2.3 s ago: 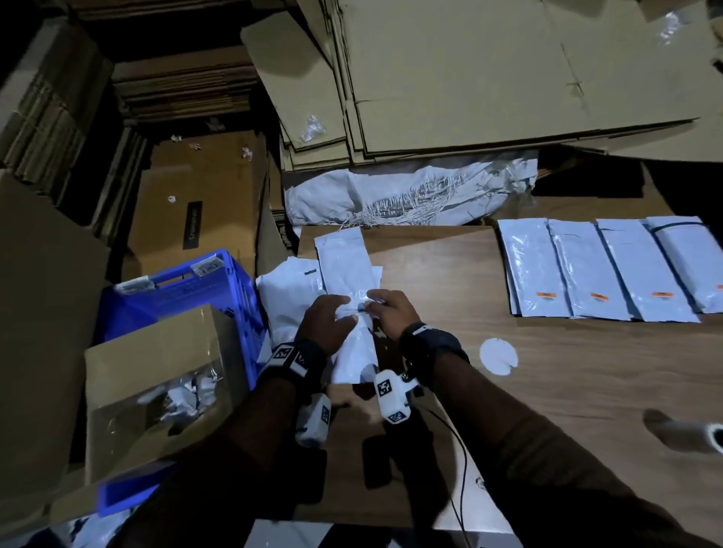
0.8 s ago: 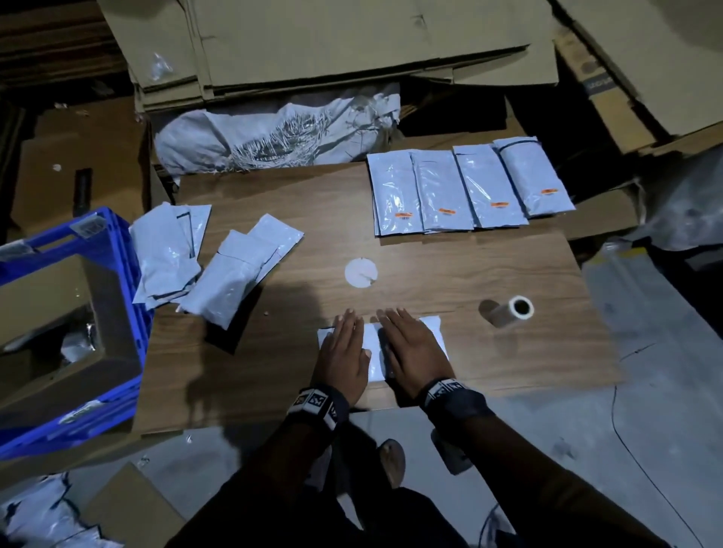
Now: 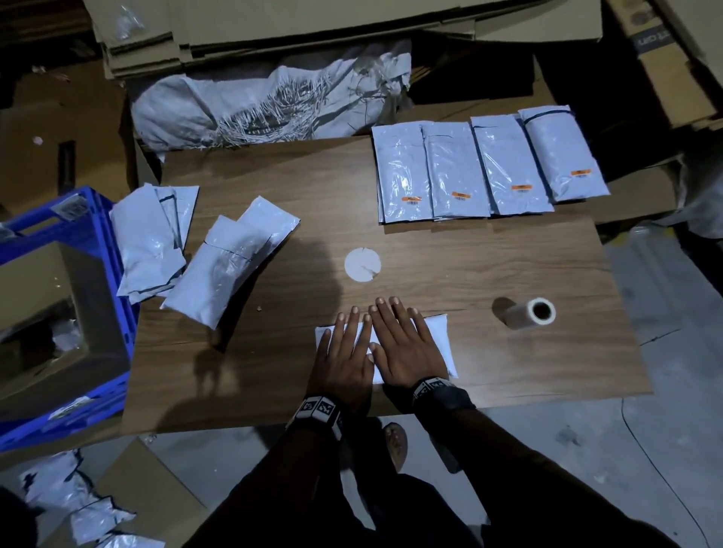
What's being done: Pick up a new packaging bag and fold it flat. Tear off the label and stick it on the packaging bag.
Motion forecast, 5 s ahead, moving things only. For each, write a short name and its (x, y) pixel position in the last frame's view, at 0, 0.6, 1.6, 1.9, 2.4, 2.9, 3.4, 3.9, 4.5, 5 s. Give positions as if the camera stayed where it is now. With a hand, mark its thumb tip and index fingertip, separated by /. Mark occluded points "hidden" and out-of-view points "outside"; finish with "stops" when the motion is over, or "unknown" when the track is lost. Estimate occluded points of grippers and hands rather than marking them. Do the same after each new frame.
white plastic packaging bag: (382, 348) (398, 373) (398, 360) (402, 352) (405, 376) (418, 381) (404, 365) (418, 366) stops
white label roll: (532, 313) (532, 313) (532, 313) (532, 313) (532, 313) (532, 313) (532, 313) (532, 313) (515, 314) (498, 305)
left hand: (365, 353)/(363, 321) (366, 353)/(369, 319) (381, 365)/(379, 330) (380, 363)/(380, 325) (375, 367)/(379, 330) (377, 402)/(389, 379) (371, 395)/(372, 359) (385, 387)/(391, 359) (459, 364)/(465, 335) (495, 299)/(505, 298)
right hand: (378, 345)/(379, 312) (411, 351)/(412, 324) (396, 349)/(403, 315) (396, 348)/(401, 313) (415, 356)/(427, 317) (432, 374)/(455, 352) (420, 385)/(413, 353) (482, 360)/(481, 321) (527, 329)/(522, 300) (533, 283)/(544, 280)

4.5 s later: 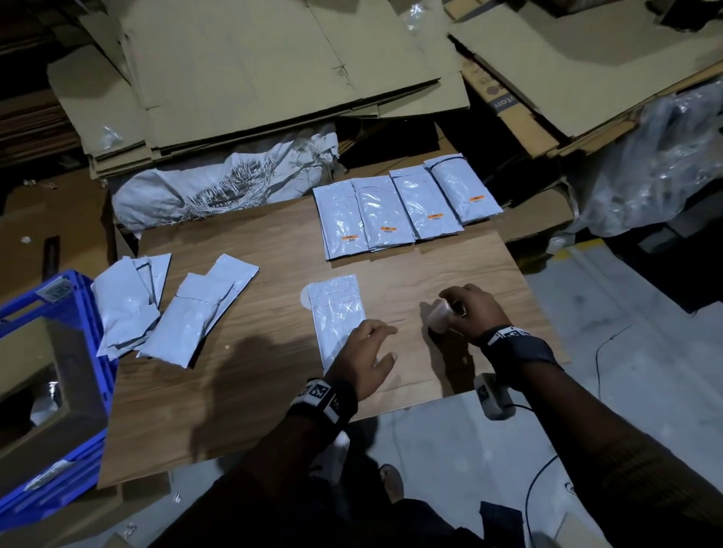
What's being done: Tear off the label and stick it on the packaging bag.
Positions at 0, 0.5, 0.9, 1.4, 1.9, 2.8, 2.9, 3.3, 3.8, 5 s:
white label roll: (443, 314) (410, 300) (397, 285) (397, 275) (399, 276) (399, 282) (398, 281) (394, 284) (389, 284) (384, 289)
left hand: (393, 355)/(397, 332) (401, 291)/(412, 291) (392, 283)/(401, 276) (402, 284)/(392, 260) (406, 286)/(400, 267) (405, 288)/(399, 268) (406, 289)/(398, 268) (402, 294)/(394, 277) (398, 298)/(389, 280) (396, 302)/(385, 283)
right hand: (450, 322)/(443, 300) (421, 273)/(433, 272) (416, 294)/(420, 295) (417, 287)/(420, 285) (418, 289)/(419, 289) (425, 293)/(418, 291) (417, 290)/(418, 291) (419, 300)/(410, 297) (413, 294)/(410, 298) (414, 302)/(409, 298)

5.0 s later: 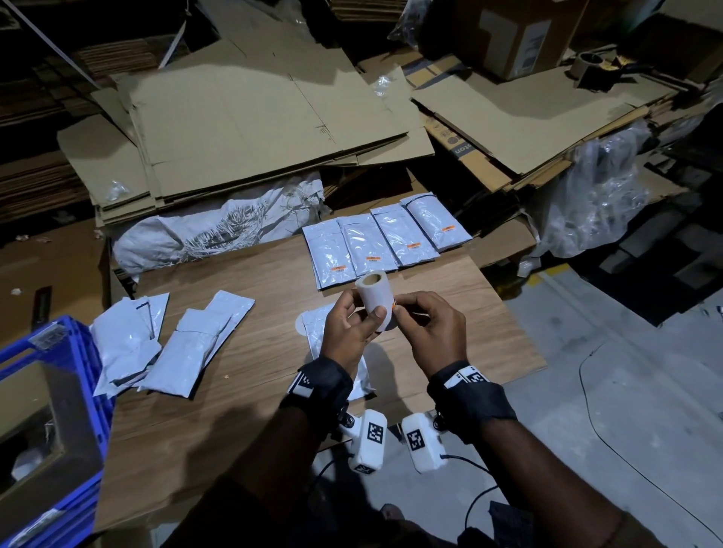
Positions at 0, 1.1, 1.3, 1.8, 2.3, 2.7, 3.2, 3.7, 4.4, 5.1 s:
white label roll: (375, 298) (377, 299) (377, 298) (379, 296) (388, 299) (420, 314) (436, 330) stops
small orange and white label: hidden hidden hidden hidden (423, 312) (476, 324) (488, 337) (442, 326) (360, 350) (341, 364)
left hand: (385, 310)/(374, 296) (386, 313)/(375, 291) (387, 312)/(375, 290) (389, 310)/(377, 289) (389, 308)/(386, 292) (422, 324)/(417, 308) (436, 345)/(443, 324) (393, 330)/(403, 308) (357, 351)/(362, 344) (336, 369)/(333, 365)
right hand: (401, 309)/(397, 306) (403, 310)/(402, 311) (406, 309)/(403, 311) (402, 310)/(404, 311) (430, 316)/(429, 320) (478, 321)/(481, 332) (491, 335)/(494, 346) (451, 338)/(449, 337) (376, 355)/(369, 357) (351, 362)/(350, 353)

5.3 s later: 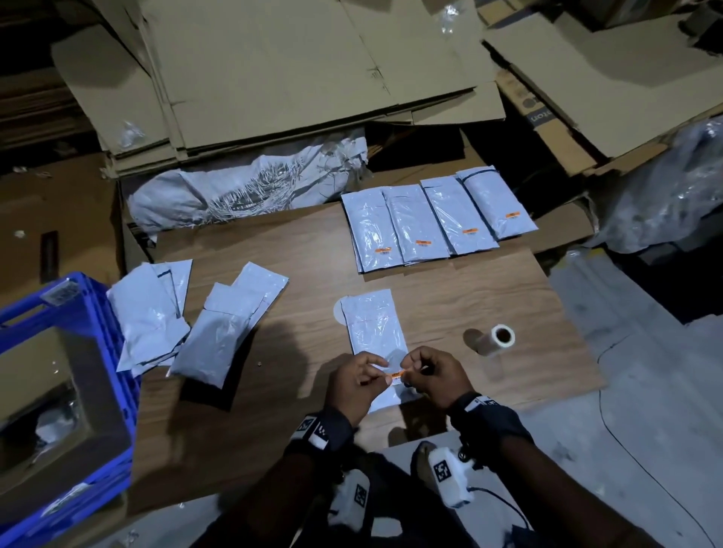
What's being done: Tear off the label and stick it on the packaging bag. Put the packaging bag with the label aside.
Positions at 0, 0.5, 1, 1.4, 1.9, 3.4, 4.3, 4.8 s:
white plastic packaging bag: (377, 340) (379, 342) (377, 341) (378, 344) (377, 343) (474, 224) (458, 211) (458, 211)
small orange and white label: (395, 375) (389, 383) (389, 383) (386, 384) (386, 385) (484, 246) (471, 230) (471, 230)
left hand: (389, 381)/(386, 370) (381, 389)/(377, 374) (383, 389)/(370, 376) (381, 386)/(360, 383) (377, 387)/(355, 379) (461, 252)/(448, 238) (471, 235)/(442, 226) (426, 253)/(413, 246)
right hand: (405, 377)/(405, 369) (402, 386)/(407, 374) (394, 382)/(406, 372) (398, 379)/(411, 372) (404, 382)/(411, 370) (503, 240)/(505, 225) (490, 224)/(481, 216) (461, 222)/(462, 222)

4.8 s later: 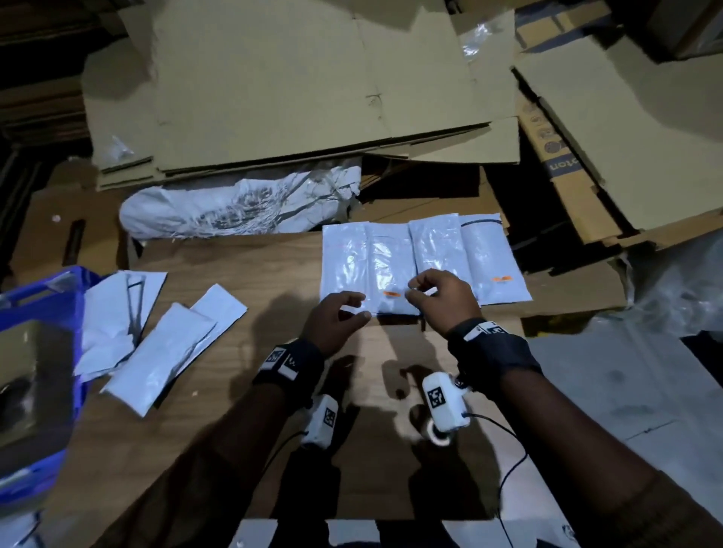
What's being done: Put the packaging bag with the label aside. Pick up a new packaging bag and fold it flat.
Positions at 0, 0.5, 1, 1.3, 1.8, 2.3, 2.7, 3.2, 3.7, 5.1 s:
white plastic packaging bag: (158, 357) (158, 357) (165, 357) (178, 358) (234, 377) (307, 435) (304, 436) (309, 433) (310, 431) (305, 461)
white plastic packaging bag: (214, 313) (214, 313) (214, 313) (216, 317) (211, 347) stops
left hand: (370, 317)/(363, 304) (187, 355)/(187, 347) (146, 372)/(148, 361) (145, 375)/(161, 361) (194, 394)/(206, 384) (235, 428)/(248, 415) (278, 437)/(295, 410) (296, 425)/(302, 390) (298, 426)/(300, 391) (285, 461)/(276, 438)
right hand: (409, 292)/(410, 292) (215, 358)/(226, 364) (141, 384)/(167, 354) (160, 380)/(170, 355) (258, 411)/(244, 399) (314, 495)/(318, 481) (316, 452)/(314, 428) (312, 425)/(319, 392) (313, 426)/(320, 391) (338, 469)/(343, 440)

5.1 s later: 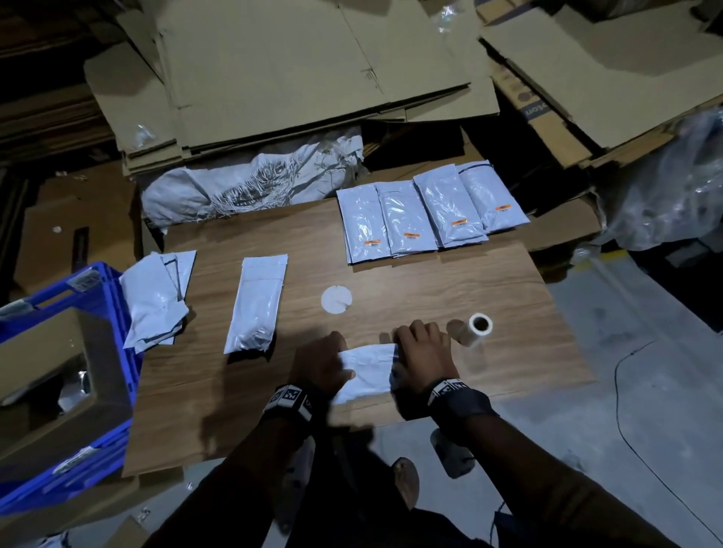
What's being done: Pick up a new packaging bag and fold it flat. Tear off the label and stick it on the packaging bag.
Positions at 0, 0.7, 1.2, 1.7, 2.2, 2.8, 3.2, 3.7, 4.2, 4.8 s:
white label roll: (476, 329) (476, 329) (476, 329) (476, 329) (476, 329) (476, 329) (476, 329) (476, 329) (474, 334) (444, 319)
white plastic packaging bag: (371, 371) (367, 354) (367, 348) (368, 346) (374, 352) (376, 344) (369, 329) (370, 322) stops
left hand: (353, 373)/(340, 358) (351, 391)/(348, 370) (360, 367)/(358, 335) (360, 368)/(358, 337) (357, 363)/(362, 342) (370, 386)/(366, 357) (366, 379)/(361, 350) (403, 366)/(405, 348) (414, 360)/(412, 348) (444, 329)/(439, 303)
right hand: (401, 371)/(400, 347) (399, 380)/(400, 373) (372, 357)/(368, 328) (370, 356)/(369, 327) (405, 368)/(402, 339) (405, 384)/(407, 362) (404, 380)/(395, 352) (479, 338)/(465, 302) (468, 343)/(464, 316) (453, 319)/(459, 321)

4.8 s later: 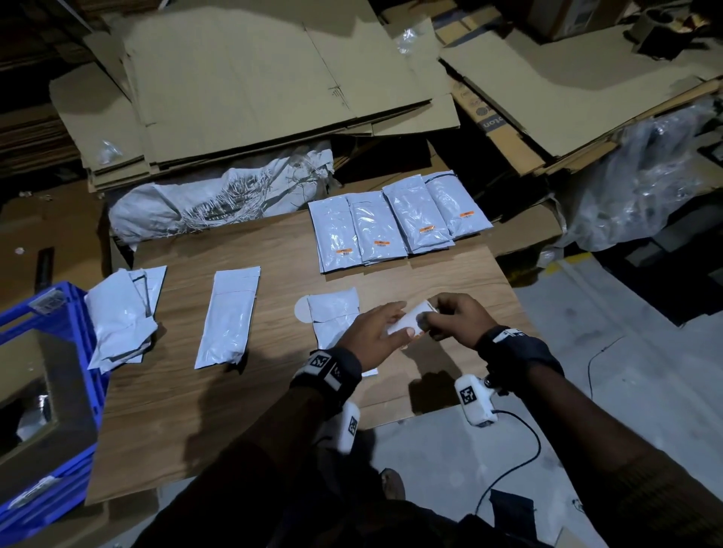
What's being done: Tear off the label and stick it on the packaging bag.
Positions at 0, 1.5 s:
white label roll: (411, 321) (393, 311)
left hand: (411, 329)/(405, 306) (394, 310)/(394, 301)
right hand: (419, 320)/(426, 322) (409, 310)/(413, 306)

